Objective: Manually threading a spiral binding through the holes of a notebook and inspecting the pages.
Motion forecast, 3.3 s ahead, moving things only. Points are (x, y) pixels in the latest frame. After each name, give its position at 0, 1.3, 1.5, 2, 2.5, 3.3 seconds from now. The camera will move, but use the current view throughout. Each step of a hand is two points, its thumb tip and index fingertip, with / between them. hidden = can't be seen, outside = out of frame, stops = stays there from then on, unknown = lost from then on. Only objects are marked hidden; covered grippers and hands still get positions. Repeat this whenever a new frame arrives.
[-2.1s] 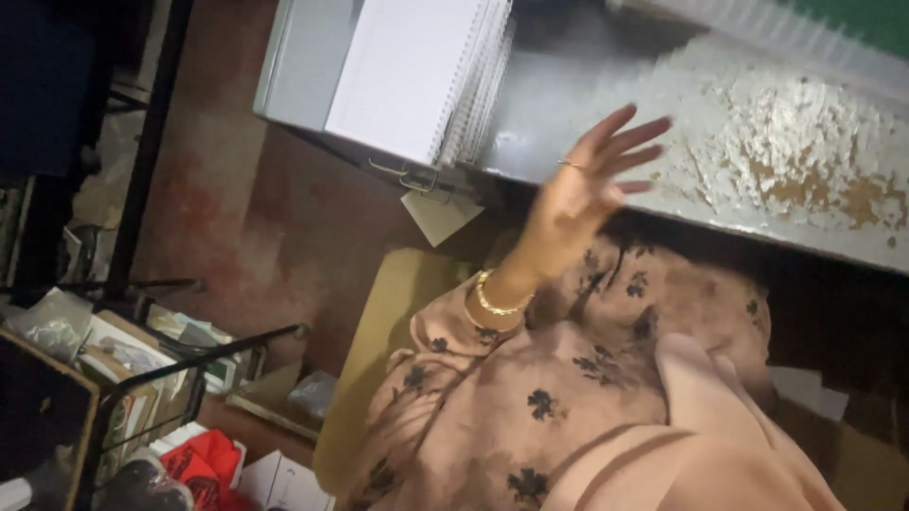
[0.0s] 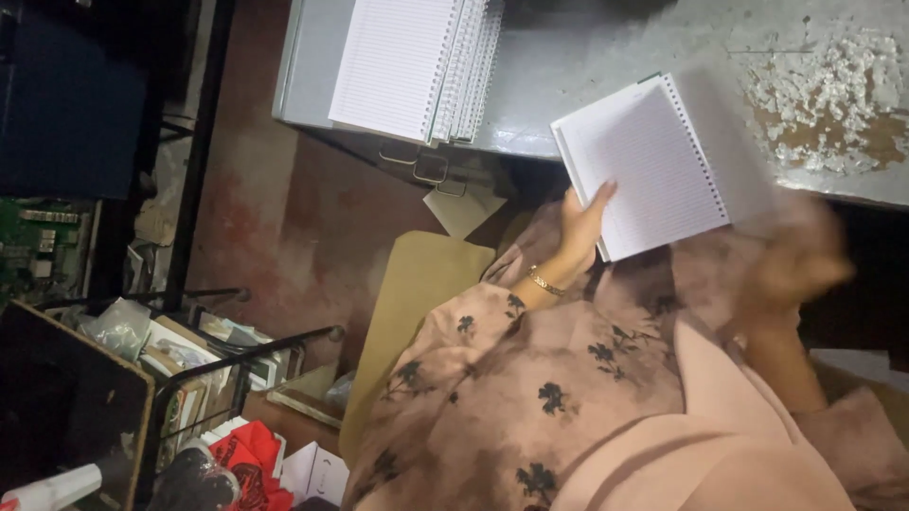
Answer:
bundle of punched lined pages: (639, 168) (660, 197) (655, 194) (626, 170) (578, 93) (570, 72)
white and green punched notebook covers: hidden (725, 195) (718, 193) (692, 151) (718, 133) (757, 106)
left hand: (611, 181)/(604, 172) (618, 204)/(634, 191) (615, 202)/(631, 193) (587, 183)/(600, 172) (554, 86)/(550, 85) (644, 154)/(630, 129)
right hand: (831, 246)/(777, 219) (737, 243)/(728, 218) (721, 239)/(717, 216) (730, 194)/(724, 199) unknown

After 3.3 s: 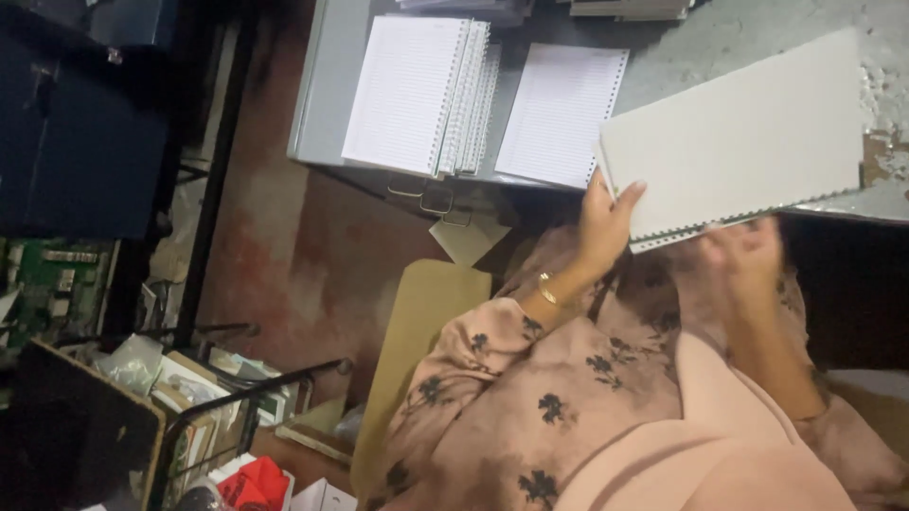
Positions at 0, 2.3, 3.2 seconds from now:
white and green punched notebook covers: (739, 142) (748, 168) (720, 183)
right hand: (719, 228)/(747, 214) (839, 232)/(812, 277) (780, 221)/(804, 205)

